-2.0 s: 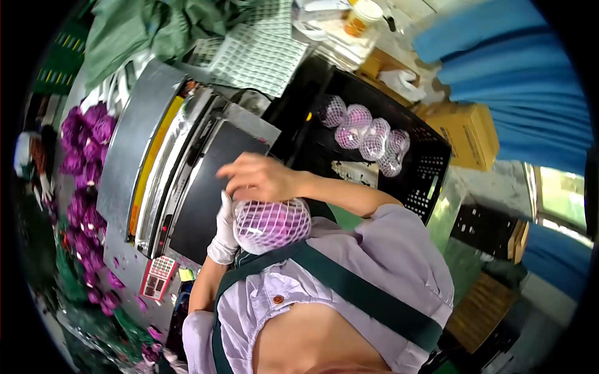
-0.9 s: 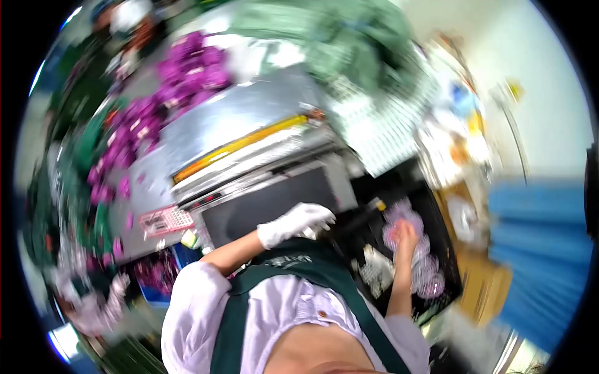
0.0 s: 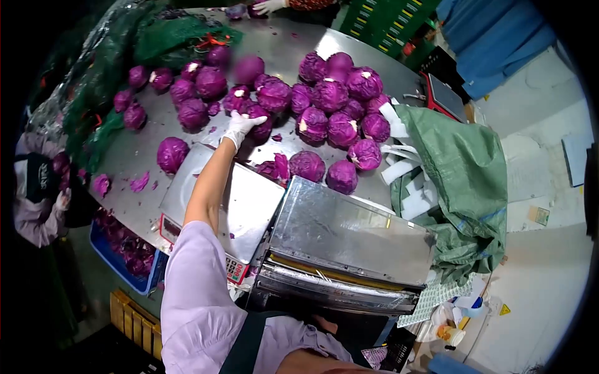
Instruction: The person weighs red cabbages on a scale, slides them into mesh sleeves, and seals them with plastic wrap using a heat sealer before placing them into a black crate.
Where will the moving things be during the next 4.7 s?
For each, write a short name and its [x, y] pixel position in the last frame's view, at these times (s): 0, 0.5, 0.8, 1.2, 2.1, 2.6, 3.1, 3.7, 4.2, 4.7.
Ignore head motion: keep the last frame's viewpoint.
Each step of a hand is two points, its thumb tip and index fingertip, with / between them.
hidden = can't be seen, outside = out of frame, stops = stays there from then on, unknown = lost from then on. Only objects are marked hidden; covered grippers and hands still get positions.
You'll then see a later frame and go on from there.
red cabbage: [255, 122] [234, 148] [222, 215] [219, 222] [210, 233] [210, 233] [206, 256] [254, 367] [337, 300] [378, 266]
white foam mesh sleeve: hidden hidden hidden [417, 200] [306, 369] [220, 312] [182, 293] outside [339, 326] [380, 279]
left hand: [264, 119]/[237, 110] [237, 151]/[227, 129] [219, 225]/[215, 185] [205, 234]/[194, 203] [284, 297]/[288, 284] [223, 296]/[218, 294] [176, 242]/[200, 227] [236, 308]/[276, 318] [310, 250]/[330, 252] [329, 199]/[327, 197]
right hand: [310, 319]/[312, 314] [307, 323]/[308, 319] [382, 293]/[384, 286] [423, 193]/[424, 187] [306, 269]/[308, 266] [276, 208]/[280, 206] [233, 248]/[234, 228] [290, 355]/[283, 355] [358, 298]/[372, 253] [381, 263]/[381, 251]

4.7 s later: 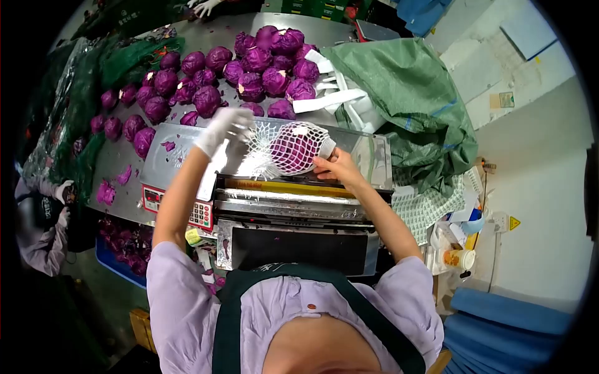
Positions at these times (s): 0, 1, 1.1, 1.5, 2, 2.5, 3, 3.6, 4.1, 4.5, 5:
red cabbage: [296, 148] [296, 151] [296, 151] [292, 159] [283, 262] [292, 264] [324, 319] [368, 313] [347, 295] hidden hidden
white foam mesh sleeve: [291, 149] [296, 151] [296, 151] [294, 159] [280, 262] [290, 264] [326, 318] [368, 313] [347, 295] hidden hidden
clear plastic wrap sheet: hidden [319, 133] [311, 135] [295, 158] [291, 253] [295, 253] [327, 297] [349, 308] [346, 293] hidden hidden
left hand: [249, 115]/[251, 117] [244, 116]/[246, 104] [280, 139]/[275, 108] [286, 174]/[280, 138] [265, 241]/[278, 252] [261, 234]/[252, 235] [319, 284]/[328, 281] [354, 272]/[354, 292] [344, 264]/[340, 264] [170, 163]/[172, 160] [145, 128]/[143, 133]
right hand: [315, 158]/[319, 154] [404, 117]/[401, 107] [340, 118]/[348, 98] [310, 174]/[317, 135] [314, 252]/[307, 264] [330, 249]/[332, 258] [350, 260]/[358, 262] [344, 329]/[368, 298] [353, 289]/[346, 288] [381, 283]/[380, 286] [392, 233]/[395, 237]

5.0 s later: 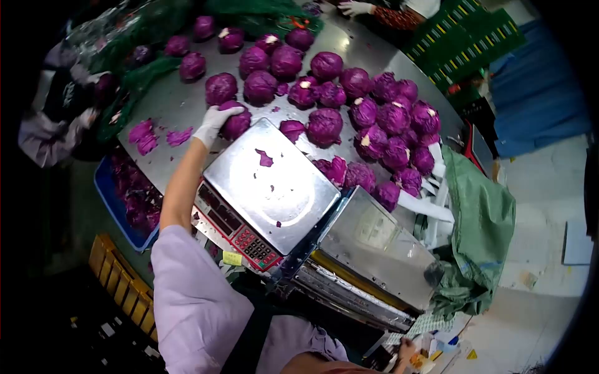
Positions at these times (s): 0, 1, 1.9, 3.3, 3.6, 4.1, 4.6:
red cabbage: [234, 122] [287, 207] [246, 260] [292, 337] [320, 344] [398, 286] [406, 280]
white foam mesh sleeve: hidden [463, 207] [344, 319] [309, 318] [319, 336] [397, 281] [406, 280]
left hand: [241, 109]/[231, 107] [313, 205]/[307, 171] [309, 312]/[316, 299] [270, 308]/[302, 290] [303, 295]/[328, 302] [377, 269]/[385, 266] [352, 298]/[368, 290]
right hand: [403, 337]/[401, 339] [455, 208]/[462, 203] [355, 286]/[350, 278] [372, 300]/[350, 297] [368, 331]/[354, 335] [439, 301]/[433, 269] [408, 309]/[419, 298]

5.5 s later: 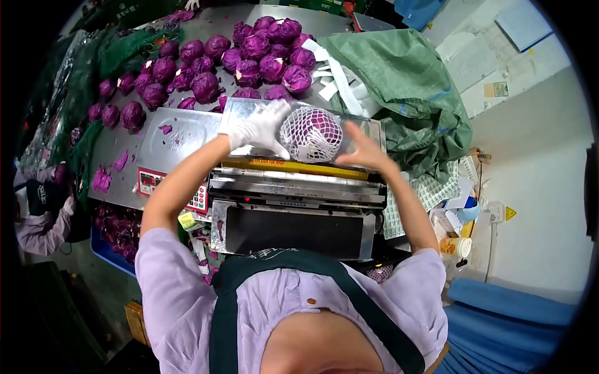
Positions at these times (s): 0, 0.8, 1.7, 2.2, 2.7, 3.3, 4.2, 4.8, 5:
red cabbage: [311, 135] [281, 237] [295, 281] [313, 283] [366, 303] hidden hidden hidden hidden
red cabbage: hidden hidden hidden hidden hidden [106, 144] [121, 141] [170, 138] [166, 141]
white foam mesh sleeve: [311, 135] [281, 237] [295, 281] [313, 283] [366, 303] hidden hidden hidden hidden
white foam mesh sleeve: hidden hidden hidden hidden hidden hidden hidden [343, 85] [310, 74]
clear plastic wrap sheet: [313, 140] [295, 229] [298, 275] [308, 283] [363, 303] hidden hidden hidden hidden
left hand: [282, 154]/[290, 104] [261, 230]/[253, 240] [306, 243]/[300, 258] [310, 243]/[325, 259] [358, 264]/[357, 266] [246, 197]/[253, 197] [114, 131]/[111, 138] [172, 137]/[164, 118] [169, 134]/[153, 116]
right hand: [337, 160]/[346, 121] [313, 234]/[309, 246] [321, 251]/[338, 264] [334, 259]/[344, 243] [369, 311]/[371, 301] [359, 287]/[363, 292] [267, 199]/[271, 193] [345, 106]/[354, 103] [312, 85]/[317, 91]

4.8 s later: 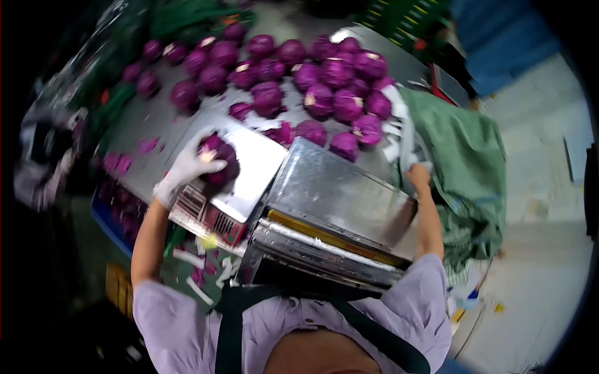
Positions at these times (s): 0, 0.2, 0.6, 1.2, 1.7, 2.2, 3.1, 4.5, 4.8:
red cabbage: [217, 161] [212, 166] [214, 163] [214, 163] [214, 163] [205, 190] [261, 303] [361, 222] [361, 222]
white foam mesh sleeve: [408, 150] [399, 154] [290, 279] [311, 296] [227, 204] [206, 207] [260, 295] [364, 224] [364, 224]
clear plastic wrap sheet: hidden hidden hidden hidden hidden hidden hidden [335, 260] [333, 293]
left hand: [222, 167]/[215, 133] [222, 170]/[204, 132] [292, 265]/[292, 247] [266, 254]/[274, 245] [200, 227]/[194, 221] [189, 191]/[199, 184] [217, 272]/[233, 266] [297, 250]/[314, 240] [280, 281]/[275, 282]
right hand: [403, 173]/[412, 172] [397, 168]/[398, 173] [318, 302]/[322, 260] [272, 237]/[272, 225] [263, 148]/[269, 152] [232, 188]/[228, 168] [286, 288]/[275, 285] [367, 275]/[363, 268] [383, 309]/[378, 308]

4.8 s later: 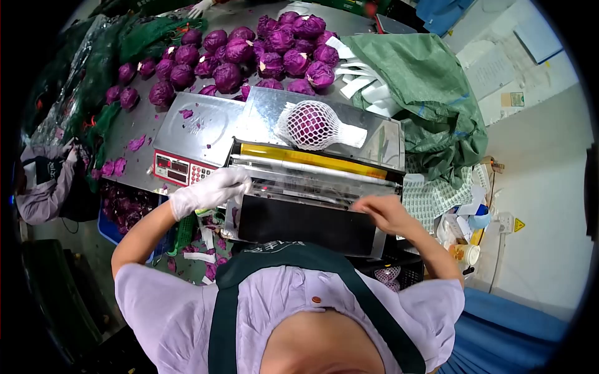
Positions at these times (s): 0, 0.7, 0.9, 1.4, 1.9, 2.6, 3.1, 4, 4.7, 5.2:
red cabbage: [312, 124] [312, 121] [301, 211] [293, 230] [307, 234] [322, 288] [364, 299] hidden hidden hidden
red cabbage: [162, 94] [162, 94] [162, 94] [162, 94] [162, 94] [162, 94] [162, 94] [162, 94] [159, 99] [186, 104]
white foam mesh sleeve: [315, 125] [314, 122] [301, 211] [293, 230] [307, 234] [322, 288] [364, 299] hidden hidden hidden
white foam mesh sleeve: hidden hidden hidden hidden hidden hidden hidden hidden [383, 105] [373, 91]
clear plastic wrap sheet: [301, 190] [314, 130] [305, 202] [303, 223] [313, 227] [324, 286] [365, 299] hidden hidden hidden
left hand: [247, 186]/[243, 190] [301, 144]/[299, 103] [285, 227]/[288, 189] [262, 226]/[259, 233] [299, 211]/[299, 206] [322, 244]/[334, 250] [375, 280]/[370, 273] [236, 104]/[237, 96] [158, 92]/[154, 94] [189, 119]/[179, 92]
right hand: [365, 206]/[359, 205] [327, 147]/[338, 119] [322, 220]/[325, 203] [323, 246]/[333, 253] [325, 232]/[328, 232] [293, 271]/[296, 259] [379, 312]/[372, 294] [405, 252]/[400, 260] [383, 124]/[379, 112] [375, 102]/[376, 99]

